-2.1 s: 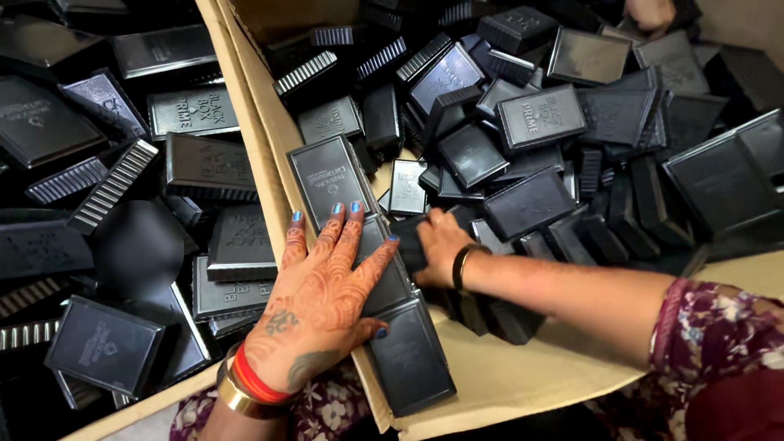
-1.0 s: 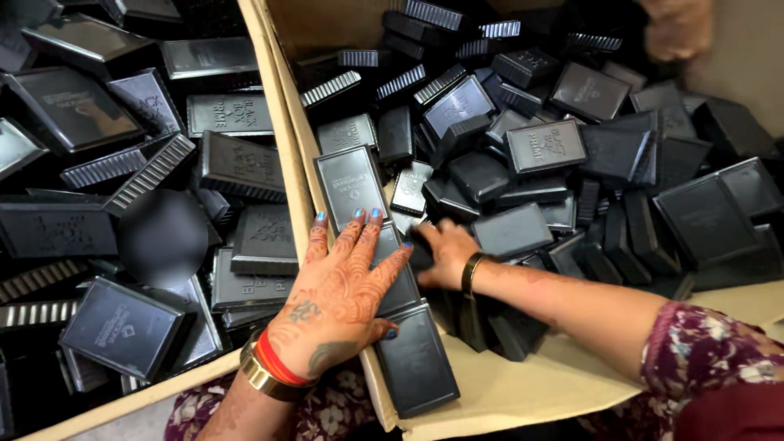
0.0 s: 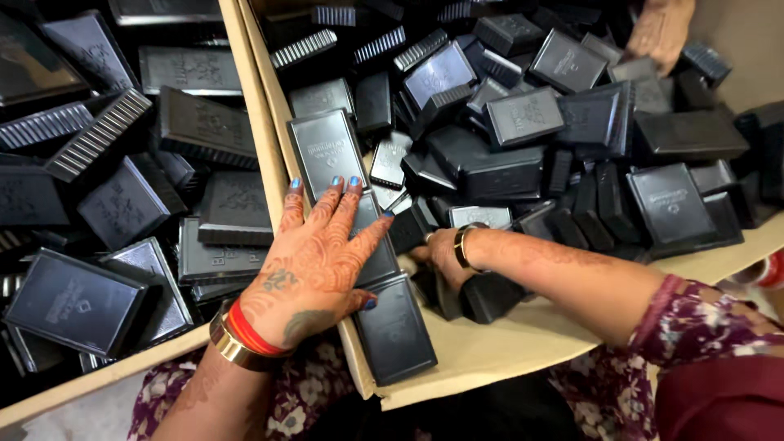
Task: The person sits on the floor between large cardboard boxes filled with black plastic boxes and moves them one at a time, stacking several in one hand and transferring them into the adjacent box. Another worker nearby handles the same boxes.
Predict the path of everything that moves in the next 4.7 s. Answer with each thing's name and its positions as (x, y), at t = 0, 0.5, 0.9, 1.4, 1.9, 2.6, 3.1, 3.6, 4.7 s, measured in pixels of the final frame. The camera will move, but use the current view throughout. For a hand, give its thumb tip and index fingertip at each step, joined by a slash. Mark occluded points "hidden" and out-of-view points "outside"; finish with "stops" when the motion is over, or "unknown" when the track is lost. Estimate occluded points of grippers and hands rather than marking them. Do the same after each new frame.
stack of black plastic boxes: (414, 230) (430, 206) (449, 162) (471, 114) (325, 214) (359, 211) (349, 219) (350, 214) (293, 254)
left hand: (371, 303)/(390, 210) (357, 306)/(381, 213) (354, 311)/(369, 194) (382, 285)/(366, 162) (307, 229)/(279, 154) (311, 206)/(348, 183) (291, 219)/(333, 190) (313, 224)/(344, 191) (261, 304)/(344, 219)
right hand: (458, 294)/(416, 258) (444, 287)/(422, 246) (459, 152)/(449, 125) (529, 91)/(486, 83) (476, 212)/(461, 147) (450, 268)/(456, 249) (397, 214)/(402, 196) (431, 219)/(431, 183) (306, 370)/(336, 218)

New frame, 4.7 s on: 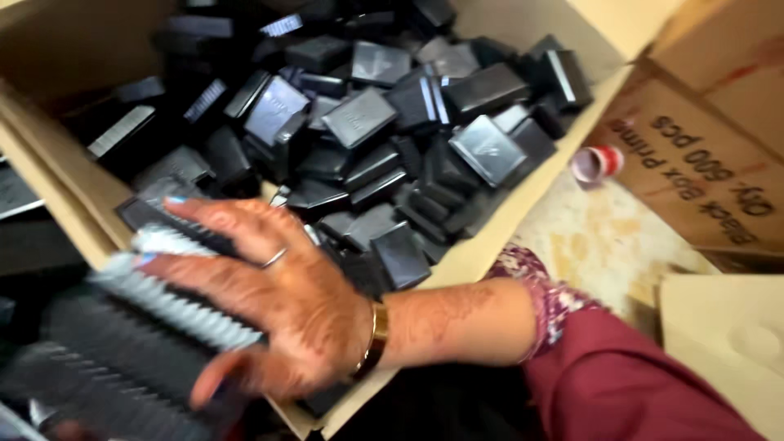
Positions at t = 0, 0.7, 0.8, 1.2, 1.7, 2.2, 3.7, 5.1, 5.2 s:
stack of black plastic boxes: (153, 331) (202, 262) (219, 251) (191, 234) (162, 250) (182, 265) (211, 350) (228, 347) (228, 349)
left hand: (150, 397)/(224, 274) (118, 325)/(171, 236) (122, 316)/(164, 236) (133, 276)/(175, 216) (99, 292)/(136, 217) (100, 342)/(149, 266) (99, 436)/(187, 341) (119, 437)/(165, 377) (117, 437)/(164, 373)
right hand: (183, 433)/(153, 275) (315, 176)/(288, 151) (312, 201)/(292, 187) (360, 240)/(356, 231) (457, 134)/(473, 83) (308, 253)/(296, 240) (341, 311)/(347, 297) (306, 275)/(312, 241) (310, 277)/(312, 245)

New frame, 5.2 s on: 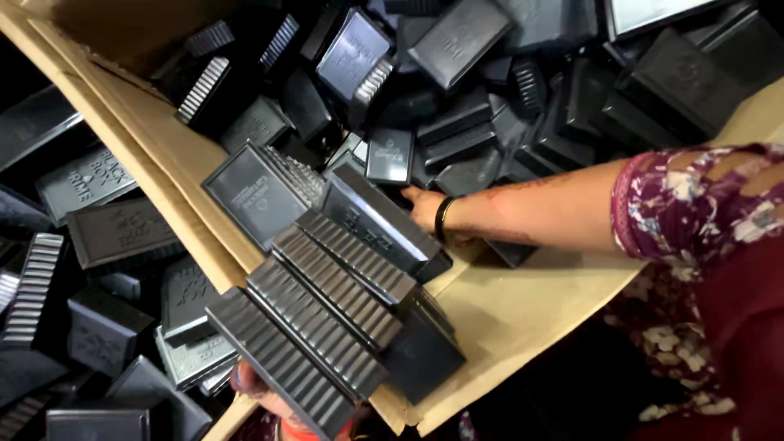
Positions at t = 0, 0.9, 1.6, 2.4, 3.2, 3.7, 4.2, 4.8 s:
stack of black plastic boxes: (322, 306) (320, 302) (352, 319) (326, 308) (323, 313) (322, 308) (331, 289) (311, 292)
small bunch of black plastic boxes: hidden hidden hidden (446, 233) (438, 282) stops
glossy black plastic box: (390, 157) (390, 157) (390, 157) (390, 157) (390, 157) (390, 157) (360, 162) (262, 254)
left hand: (240, 376)/(270, 327) (240, 367)/(266, 320) (295, 354)/(324, 225) (270, 316)/(310, 220) (272, 329)/(305, 231) (269, 323)/(301, 235) (278, 311)/(305, 260) (252, 330)/(272, 240)
right hand: (398, 225)/(399, 190) (421, 245)/(417, 233) (397, 342)/(362, 170) (457, 209)/(462, 155) (466, 287)/(476, 281) (468, 232)/(476, 233) (368, 191)/(344, 181) (327, 231)/(304, 199)

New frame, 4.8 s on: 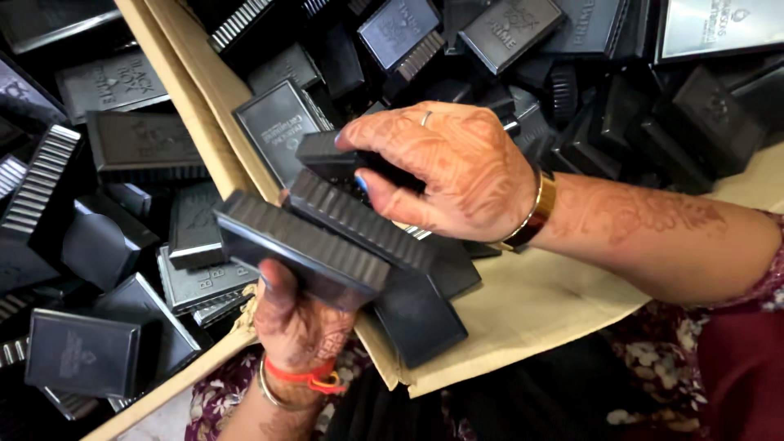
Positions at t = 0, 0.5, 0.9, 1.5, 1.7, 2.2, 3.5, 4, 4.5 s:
stack of black plastic boxes: (325, 243) (322, 232) (327, 237) (349, 244) (382, 234) (404, 249) hidden (350, 204) (362, 214)
glossy black plastic box: (349, 157) (325, 202) (329, 188) hidden hidden hidden hidden hidden hidden
left hand: (265, 266)/(292, 185) (251, 247)/(289, 175) (254, 253)/(293, 179) (311, 201)/(333, 179) (347, 210)/(364, 186) (404, 272)/(340, 164) unknown
right hand: (357, 182)/(342, 144) (388, 95)/(386, 83) (371, 158)/(357, 137) (413, 146)/(385, 77) (412, 243)/(379, 142) (499, 226)/(419, 85) (413, 144)/(403, 108) (407, 157)/(373, 125) (458, 183)/(384, 112)

